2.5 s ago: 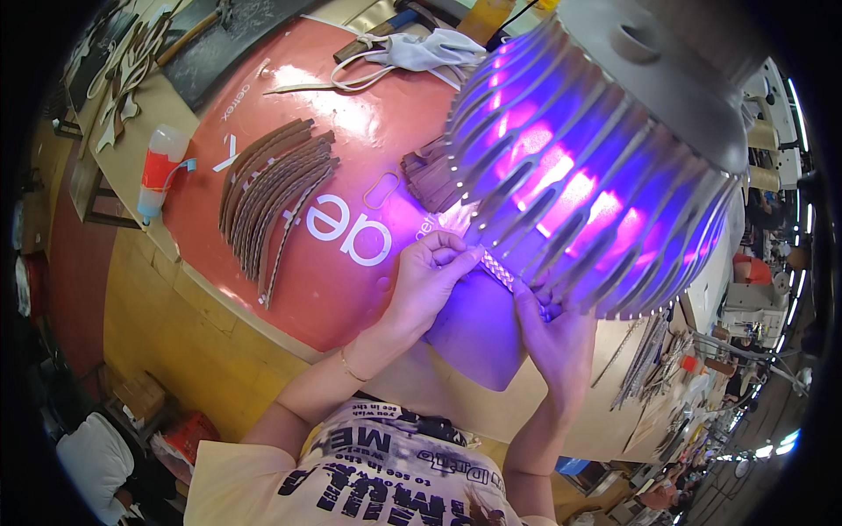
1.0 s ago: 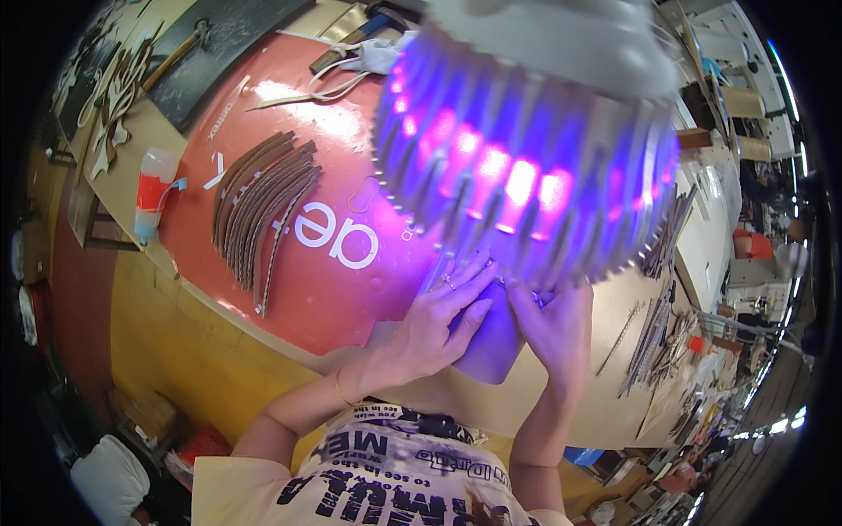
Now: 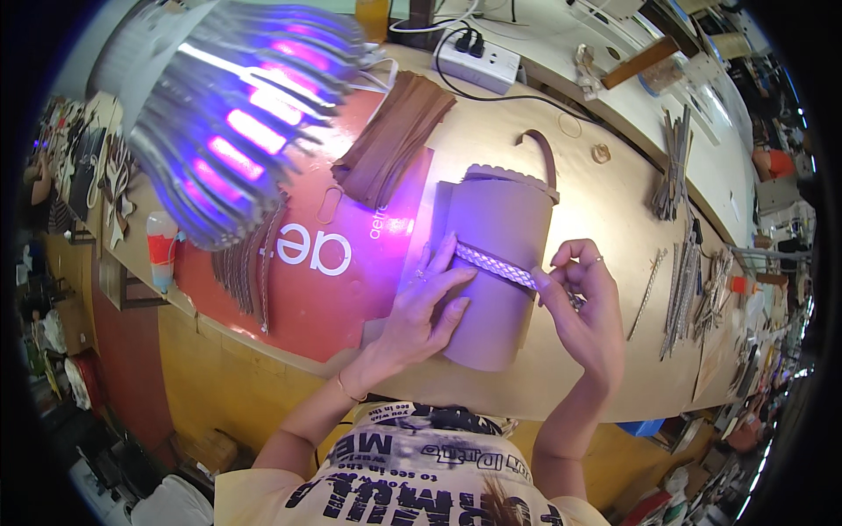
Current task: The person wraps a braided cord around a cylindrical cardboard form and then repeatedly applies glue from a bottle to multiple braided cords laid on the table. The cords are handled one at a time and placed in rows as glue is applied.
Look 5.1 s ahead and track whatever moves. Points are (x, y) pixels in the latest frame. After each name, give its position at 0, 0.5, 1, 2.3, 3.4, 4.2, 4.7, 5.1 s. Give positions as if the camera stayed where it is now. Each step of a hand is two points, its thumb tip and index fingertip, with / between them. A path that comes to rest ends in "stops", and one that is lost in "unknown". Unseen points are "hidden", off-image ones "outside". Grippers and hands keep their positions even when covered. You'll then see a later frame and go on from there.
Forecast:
silver braided cord: (497, 266) (497, 262) (505, 259) (520, 266) (646, 330) (510, 283) stops
brown leather strip: (495, 274) (496, 270) (503, 268) (518, 275) (518, 275) (518, 275) (508, 286) (512, 275)
left hand: (464, 299)/(467, 268) (473, 305)/(478, 269) (482, 311)/(496, 272) (501, 367)/(512, 285) (638, 315)/(641, 275) (456, 255)/(445, 229) (453, 248)/(449, 240) (447, 245)/(442, 244)
right hand: (538, 274)/(554, 267) (538, 262)/(553, 249) (546, 257)/(557, 245) (558, 263)/(577, 248) (663, 350)/(663, 331) (555, 293)/(556, 304) (549, 292)/(552, 306) (549, 297)/(552, 316)

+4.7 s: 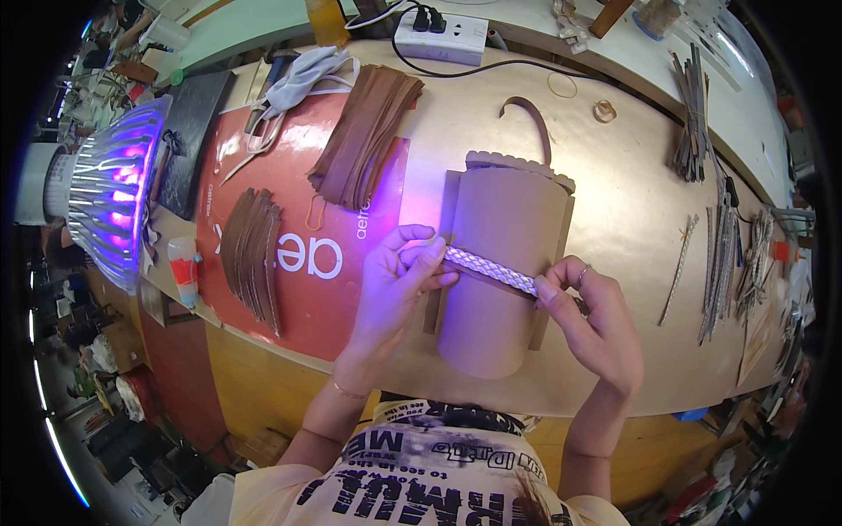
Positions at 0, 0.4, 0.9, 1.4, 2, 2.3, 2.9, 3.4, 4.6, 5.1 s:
silver braided cord: (492, 270) (490, 271) (493, 272) (491, 272) (489, 274) (490, 274) (513, 284) (506, 285) (500, 280) (496, 276)
brown leather strip: (492, 277) (495, 266) (495, 265) (493, 265) (492, 267) (492, 266) (510, 272) (502, 276) (487, 285) (486, 279)
left hand: (433, 241)/(432, 232) (429, 238)/(425, 238) (438, 238)/(425, 251) (436, 239)/(425, 251) (429, 237)/(419, 239) (430, 298)/(392, 251) (497, 353)/(477, 253) (491, 354)/(465, 253) (488, 355)/(461, 251) (476, 357)/(460, 251)
right hand: (539, 282)/(548, 297) (538, 289)/(546, 309) (538, 285)/(549, 312) (538, 286)/(548, 304) (524, 285)/(540, 300) (521, 281)/(543, 296) (547, 289)/(556, 301) (535, 287)/(538, 302) (534, 281)/(535, 283) (486, 340)/(529, 273)

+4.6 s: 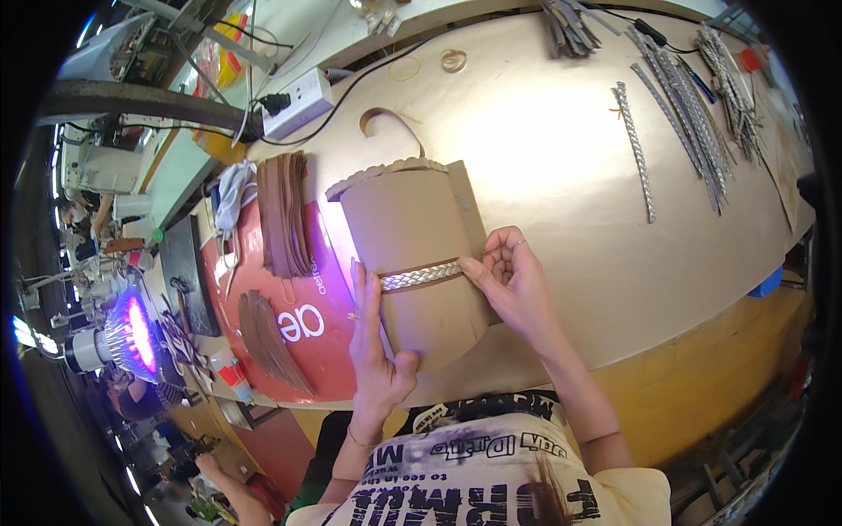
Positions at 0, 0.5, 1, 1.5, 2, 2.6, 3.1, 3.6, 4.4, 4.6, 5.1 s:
silver braided cord: (421, 276) (407, 276) (406, 256) (327, 299) (283, 337) hidden hidden hidden hidden hidden hidden
brown leather strip: (422, 284) (411, 281) (420, 251) (333, 294) (282, 337) hidden hidden hidden hidden hidden hidden
silver braided cord: (635, 150) (635, 150) (635, 150) (635, 150) (635, 150) (627, 126) (647, 87) (632, 109) stops
glue bottle with red label and blue cap: (230, 373) (230, 373) (230, 373) (230, 373) (230, 373) (230, 373) (230, 373) (230, 373) (237, 368) (224, 392) (691, 302)
left hand: (417, 350)/(368, 271) (418, 354)/(382, 269) (406, 283)/(363, 238) (322, 337)/(325, 331) (306, 363)/(283, 360) (509, 289)/(492, 245) (501, 296)/(482, 256) (467, 307)/(456, 283) (250, 375)/(248, 370) (259, 411)/(258, 398) (617, 369)/(647, 308)
right hand: (468, 257)/(478, 257) (427, 335)/(432, 258) (449, 298)/(451, 231) (464, 287)/(461, 233) (643, 209)/(657, 189) (625, 163)/(634, 159) (645, 129)/(652, 126) (687, 85)/(704, 78) (618, 202)/(624, 189) (565, 255)/(560, 239) (674, 313)/(642, 255)

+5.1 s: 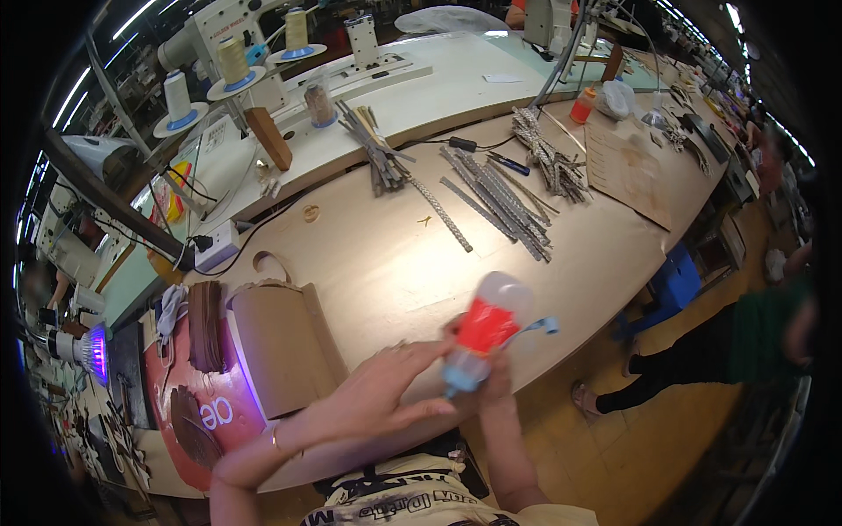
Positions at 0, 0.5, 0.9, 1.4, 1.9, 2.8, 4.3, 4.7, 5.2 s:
silver braided cord: (442, 216) (439, 213) (538, 165) (519, 183) (519, 183) (519, 183) (519, 183) hidden hidden
bunch of silver braided cords: (501, 201) (501, 201) (501, 201) (505, 209) (466, 249) (503, 244) stops
silver braided cord: hidden hidden hidden hidden hidden (426, 245) (427, 337) stops
glue bottle with red label and blue cap: (485, 329) (574, 312) (580, 308) (580, 307) (579, 307) (581, 307) (503, 238) (428, 243) (426, 246)
left hand: (445, 406)/(450, 349) (442, 223)/(448, 220) (536, 174)/(549, 171) (515, 211)/(514, 205) (488, 251)/(492, 241) (438, 275)/(439, 257) (439, 353)/(422, 314) stops
right hand: (488, 348)/(458, 318) (573, 325)/(545, 308) (588, 328)/(555, 308) (587, 326)/(555, 308) (590, 324)/(555, 308) (598, 312)/(565, 302) (488, 245)/(498, 225) (410, 256)/(427, 241) (411, 253)/(420, 241)

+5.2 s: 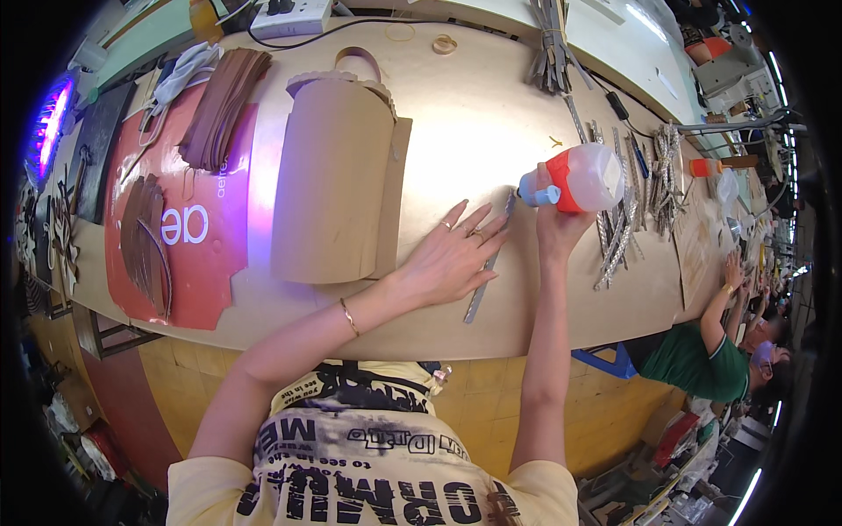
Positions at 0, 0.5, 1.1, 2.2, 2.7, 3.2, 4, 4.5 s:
silver braided cord: (491, 256) (491, 256) (498, 246) hidden (503, 243) hidden hidden (501, 242)
glue bottle with red label and blue cap: (574, 180) (575, 178) (576, 182) (592, 178) (598, 179) (595, 181) (575, 193) (569, 219)
left hand: (492, 272)/(503, 230) (493, 271)/(504, 231) (461, 339)/(477, 303) unknown
right hand: (540, 167)/(554, 163) (544, 167)/(554, 163) (543, 172)/(556, 169) (587, 159)/(580, 159) (592, 164)/(587, 161) (578, 161)/(585, 162) (545, 181)/(556, 177) (540, 203)/(555, 202)

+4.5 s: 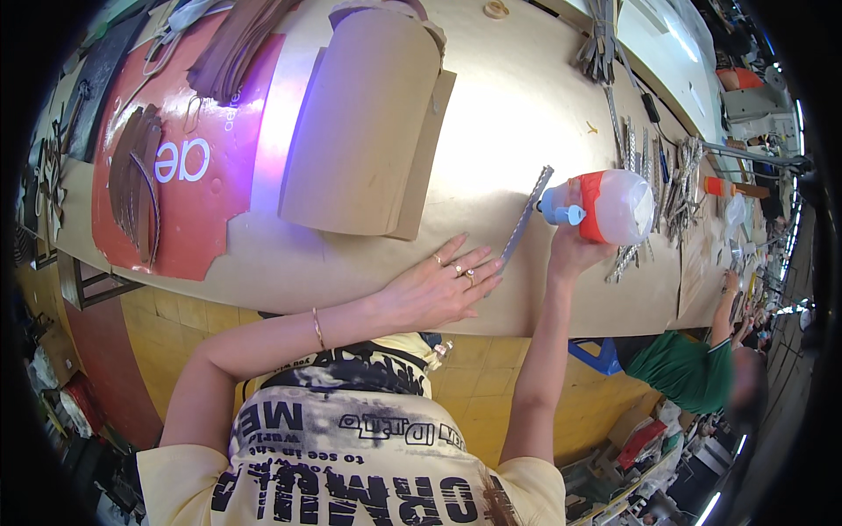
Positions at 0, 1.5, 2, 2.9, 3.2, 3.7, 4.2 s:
glue bottle with red label and blue cap: (600, 206) (556, 313) (626, 210) (623, 176) (616, 170) (600, 193) (589, 223)
left hand: (471, 313)/(495, 277) (463, 316)/(478, 288) stops
right hand: (574, 185)/(588, 187) (526, 291)/(559, 283) (622, 191)/(633, 191) (623, 151)/(629, 155) (599, 145)/(617, 150) (581, 173)/(605, 172) (568, 201)/(593, 204)

